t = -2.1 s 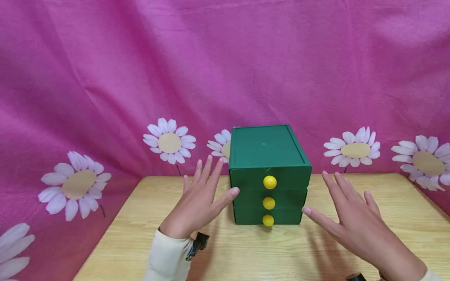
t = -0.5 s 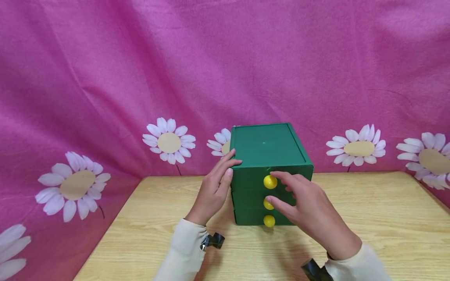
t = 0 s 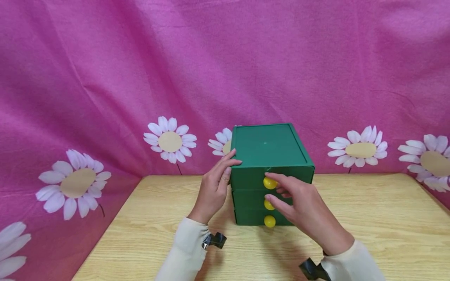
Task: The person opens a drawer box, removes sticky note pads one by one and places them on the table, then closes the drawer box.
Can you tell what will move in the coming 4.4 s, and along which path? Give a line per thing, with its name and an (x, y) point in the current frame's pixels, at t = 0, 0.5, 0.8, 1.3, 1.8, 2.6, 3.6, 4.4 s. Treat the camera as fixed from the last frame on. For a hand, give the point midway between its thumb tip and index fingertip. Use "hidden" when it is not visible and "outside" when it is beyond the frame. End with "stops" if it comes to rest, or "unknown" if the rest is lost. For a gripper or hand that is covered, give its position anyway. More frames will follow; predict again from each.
green plastic drawer with yellow knob: (271, 179) (271, 179) (271, 179) (270, 179) (271, 182) (271, 187) (272, 191) (272, 196)
right hand: (267, 185) (267, 184) (266, 182) (266, 182) (266, 186) (266, 194) (266, 199) (267, 205)

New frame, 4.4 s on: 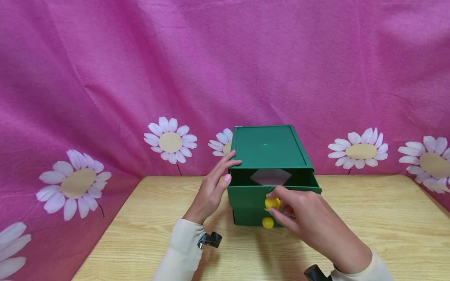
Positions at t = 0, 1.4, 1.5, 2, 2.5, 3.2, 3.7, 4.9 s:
green plastic drawer with yellow knob: (274, 197) (275, 211) (275, 211) (276, 216) (276, 220) (276, 226) stops
right hand: (268, 206) (272, 219) (272, 220) (273, 224) (274, 231) (272, 240) (276, 235) (277, 195)

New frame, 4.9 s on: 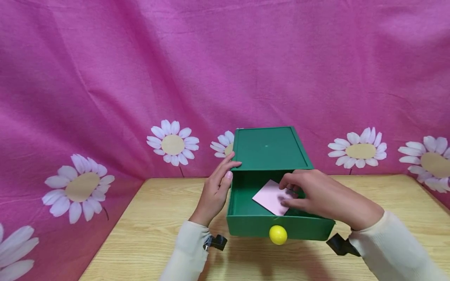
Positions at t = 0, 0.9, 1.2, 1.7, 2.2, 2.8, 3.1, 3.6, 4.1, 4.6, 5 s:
pink sticky note pad: (274, 197) (276, 197) (276, 197) (276, 195) (276, 195) (276, 197) (272, 193) (271, 192) (277, 189) (291, 186) (310, 180)
right hand: (280, 196) (281, 204) (283, 204) (281, 203) (282, 203) (281, 202) (279, 199) (278, 197) (284, 193) (299, 192) (318, 188)

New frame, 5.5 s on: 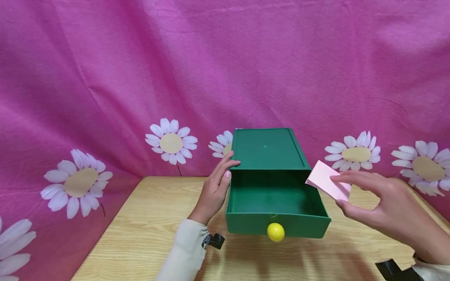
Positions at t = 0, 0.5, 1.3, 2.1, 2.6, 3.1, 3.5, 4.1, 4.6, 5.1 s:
pink sticky note pad: (328, 181) (350, 188) (370, 191) (370, 203) (367, 211) (364, 217) stops
right hand: (333, 191) (350, 196) (363, 195) (365, 207) (360, 214) (357, 223) (356, 225) (355, 226) (358, 220) (360, 219)

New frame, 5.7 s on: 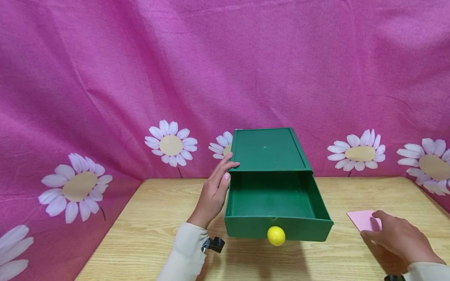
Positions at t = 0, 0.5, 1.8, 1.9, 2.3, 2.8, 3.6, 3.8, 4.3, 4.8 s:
right hand: (365, 225) (367, 225) (331, 192) (330, 188) (325, 178) (314, 194) (275, 241) (274, 242) (270, 245) (275, 236)

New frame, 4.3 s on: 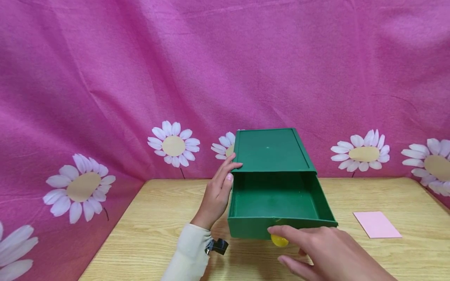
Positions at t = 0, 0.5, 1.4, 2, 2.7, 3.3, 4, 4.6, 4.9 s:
green plastic drawer with yellow knob: (281, 229) (282, 226) (278, 209) (276, 197) (274, 188) (274, 184) stops
right hand: (273, 246) (278, 237) (273, 216) (272, 203) (271, 192) (270, 188) stops

